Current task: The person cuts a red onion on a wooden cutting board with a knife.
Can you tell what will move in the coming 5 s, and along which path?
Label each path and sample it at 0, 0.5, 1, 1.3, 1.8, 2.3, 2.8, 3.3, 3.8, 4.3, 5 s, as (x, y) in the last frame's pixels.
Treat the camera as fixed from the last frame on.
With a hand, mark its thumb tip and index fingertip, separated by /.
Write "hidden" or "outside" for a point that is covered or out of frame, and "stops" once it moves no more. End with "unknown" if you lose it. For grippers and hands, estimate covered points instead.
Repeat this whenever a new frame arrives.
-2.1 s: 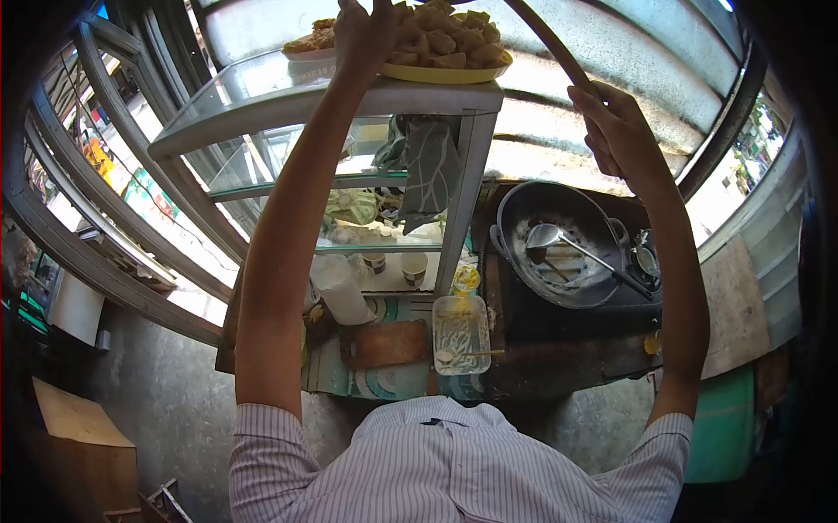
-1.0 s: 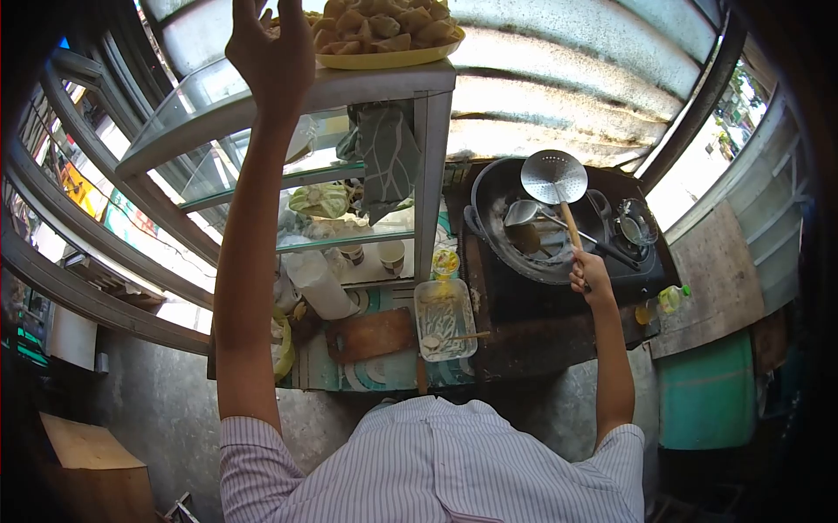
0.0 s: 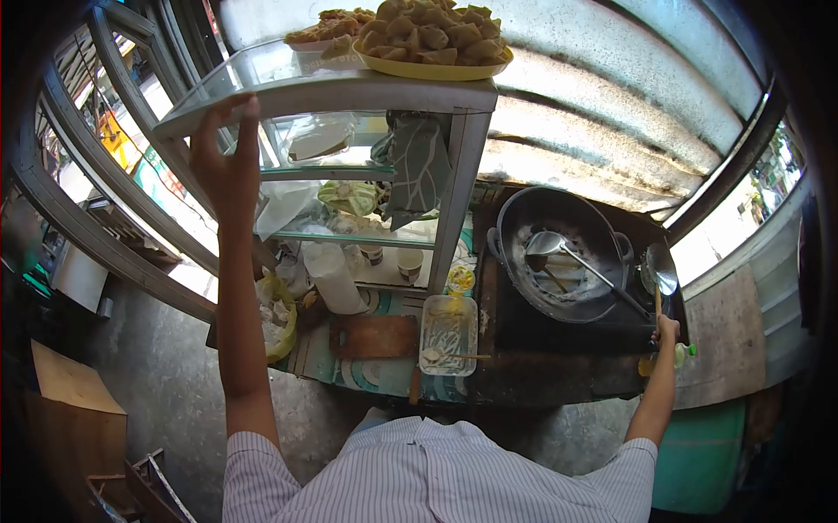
golden fried fritter: (337, 47) (338, 46) (333, 29) (362, 16) (368, 21) hidden hidden hidden hidden hidden hidden
left hand: (252, 105)/(248, 99) (334, 42)/(331, 29) (328, 27)/(326, 24) (356, 17)/(354, 6) (365, 22)/(360, 7) (289, 67)/(305, 85) (360, 344)/(394, 337) (312, 335)/(341, 336) (302, 363)/(309, 352) (269, 348)/(270, 348) (261, 287)/(274, 294)
right hand: (661, 313)/(661, 326) (655, 324)/(655, 333) (656, 324)/(656, 332) (652, 323)/(652, 331) (654, 324)/(653, 330) (657, 295)/(661, 286) (385, 391)/(375, 363) (347, 341)/(340, 323) (324, 337)/(328, 323) (348, 371)/(357, 371) (350, 329)/(357, 325)

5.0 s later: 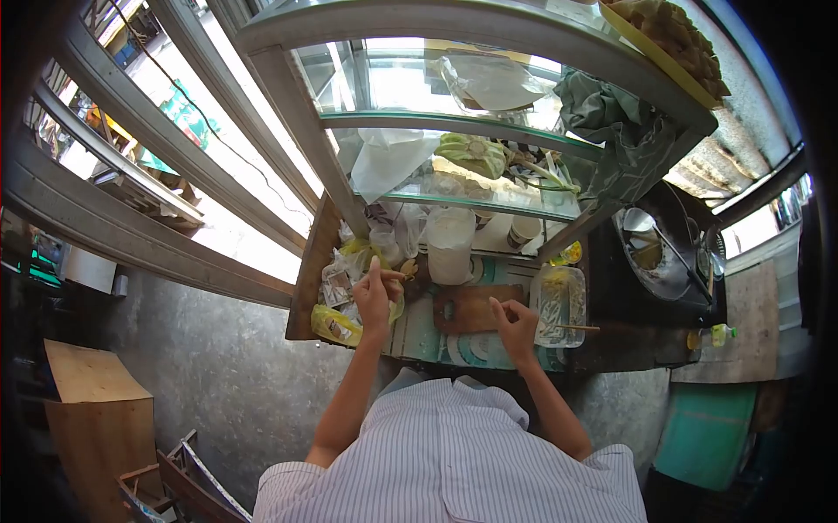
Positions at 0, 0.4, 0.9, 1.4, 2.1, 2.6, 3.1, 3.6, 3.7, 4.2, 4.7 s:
tall white plastic container: (450, 246) (450, 243) (460, 245) (516, 247) (531, 243) stops
clear plastic bag of red produce: (397, 229) (397, 229) (397, 229) (397, 229) (397, 229) (412, 224) (404, 216) (419, 220) (420, 220) stops
left hand: (380, 264)/(394, 272) (422, 248)/(418, 237) (447, 271)/(443, 238) (496, 269)/(495, 236) (465, 255)/(458, 230) (397, 226)/(390, 211) (378, 208)/(386, 212) (401, 239)/(383, 231) (395, 231)/(385, 231) (373, 212)/(379, 212) (396, 245)/(399, 246)
right hand: (493, 309)/(498, 304) (444, 267)/(478, 226) (446, 275)/(472, 239) (498, 280)/(525, 245) (521, 283)/(554, 263) (428, 244)/(436, 231) (420, 205)/(431, 196) (452, 192)/(448, 196) (449, 189)/(447, 197) (428, 243)/(435, 244) (464, 214)/(456, 211)

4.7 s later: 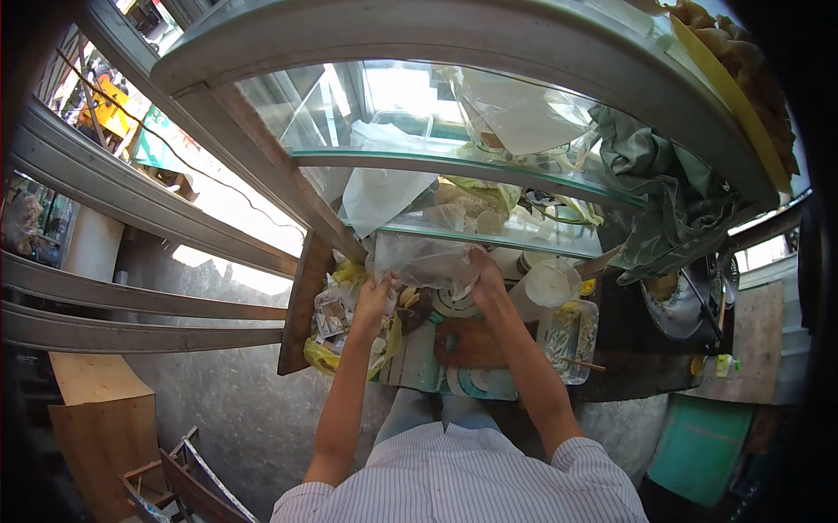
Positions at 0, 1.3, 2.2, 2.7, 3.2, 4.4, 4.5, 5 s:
clear plastic bag of red produce: (422, 259) (426, 278) (416, 276) (419, 277) (427, 281) stops
oblong red onion: hidden hidden (438, 264) (438, 264) hidden (448, 280) (447, 277) (457, 281)
left hand: (394, 279)/(397, 278) (382, 249)/(390, 252) (354, 247)/(372, 246) (361, 255)/(373, 264) (373, 263)/(386, 271) (376, 257)/(389, 262) (377, 256)/(388, 262) (370, 248)/(386, 256)
right hand: (471, 245)/(463, 241) (471, 294)/(472, 288) (442, 309)/(445, 255) (450, 270)/(442, 258) (464, 310)/(468, 282) (455, 276)/(469, 282) (451, 276)/(461, 284) (401, 270)/(419, 265)

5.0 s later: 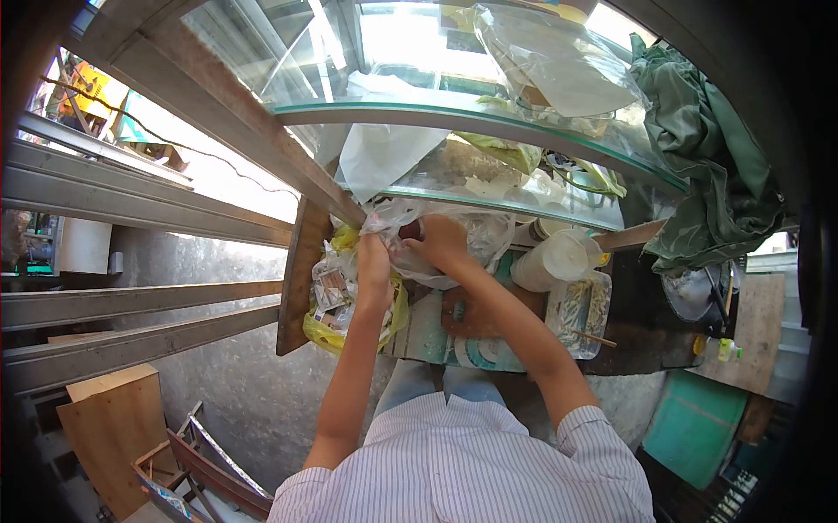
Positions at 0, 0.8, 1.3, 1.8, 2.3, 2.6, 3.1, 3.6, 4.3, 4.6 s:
clear plastic bag of red produce: (439, 243) (443, 244) (429, 227) (416, 209) (427, 211) stops
oblong red onion: (470, 250) (490, 259) (516, 330) (517, 320) (503, 315) (497, 316) (496, 310) (502, 322) (514, 316) (509, 316)
knife with wooden handle: (535, 361) (535, 361) (535, 361) (535, 361) (535, 361) (535, 361) (541, 360) (521, 355) (519, 341) (519, 342)
left hand: (372, 216)/(390, 224) (412, 241)/(400, 226) (433, 241)/(428, 229) (411, 172)/(423, 161) (450, 249)/(432, 233) (481, 326)/(469, 312) (507, 324)/(489, 297) (499, 335)/(501, 309) (507, 333)/(517, 313) (504, 332)/(516, 314)
right hand: (406, 236)/(426, 231) (510, 261)/(518, 276) (521, 338)/(526, 351) (513, 330)/(511, 331) (492, 331)/(515, 322) (533, 372)/(549, 364) (533, 372)/(544, 370) (516, 376)/(506, 381) (522, 354)/(513, 370) (524, 355)/(514, 376)

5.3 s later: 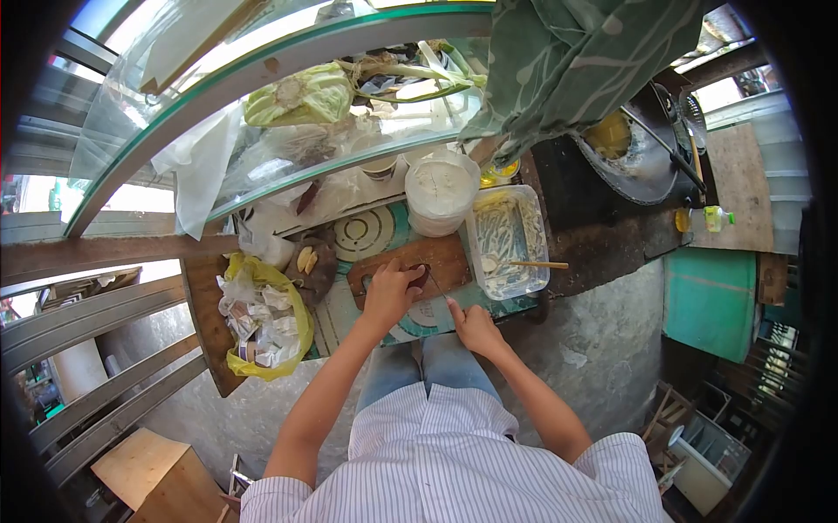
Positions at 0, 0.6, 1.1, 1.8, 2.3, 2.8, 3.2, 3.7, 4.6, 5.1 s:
oblong red onion: (414, 276) (414, 281) (410, 285) (421, 285) (424, 284) (420, 279) (419, 277) (416, 282) (403, 292) (396, 298)
knife with wooden handle: (443, 292) (440, 291) (451, 301) (453, 306) (457, 304) (442, 282) (441, 282) (443, 286) (478, 318) (484, 310)
left hand: (416, 293)/(422, 269) (418, 299)/(424, 275) (418, 285)/(386, 279) (417, 298)/(418, 269) (417, 299)/(425, 272) (416, 293)/(421, 267) (418, 297)/(421, 269) (419, 298)/(421, 269) (435, 283)/(444, 269) (448, 277)/(451, 272)
right hand: (449, 301)/(462, 328) (445, 300)/(455, 323) (453, 306)/(459, 327) (456, 313)/(464, 337) (460, 312)/(470, 339) (446, 287)/(460, 314) (448, 291)/(464, 319) (448, 294)/(459, 319) (486, 317)/(491, 341) (488, 316)/(495, 343)

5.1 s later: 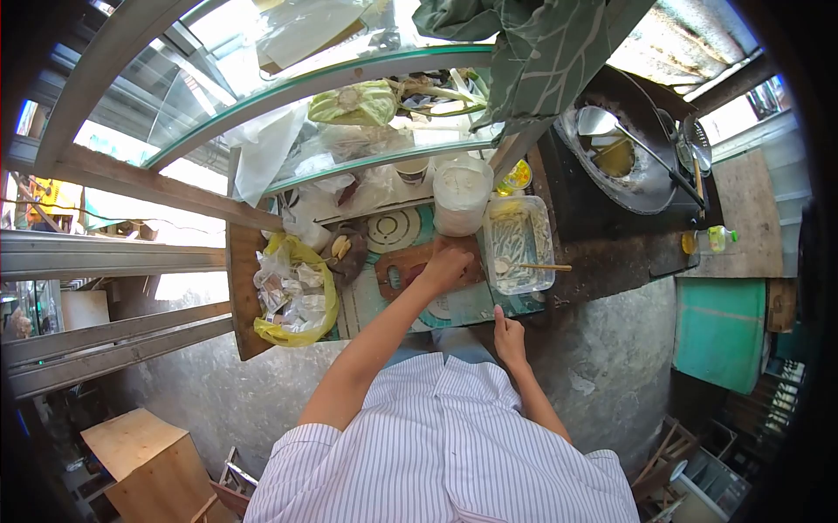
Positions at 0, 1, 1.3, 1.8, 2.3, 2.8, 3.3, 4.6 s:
oblong red onion: (414, 275) (414, 275) (423, 277) (423, 273) (430, 273) stops
knife with wooden handle: (494, 301) (473, 299) (473, 298) (471, 295) (468, 295) (450, 290) (445, 288) (437, 274)
left hand: (464, 272)/(467, 267) (321, 290)/(311, 282) (421, 293)/(416, 261) (427, 287)/(421, 263) (433, 287)/(431, 259) (434, 282)/(424, 262) stops
right hand: (497, 307)/(502, 335) (478, 302)/(484, 321) (478, 303)/(483, 323) (477, 306)/(481, 327) (473, 306)/(476, 327) (462, 306)/(470, 328) (459, 308)/(472, 328) (450, 289)/(461, 311)

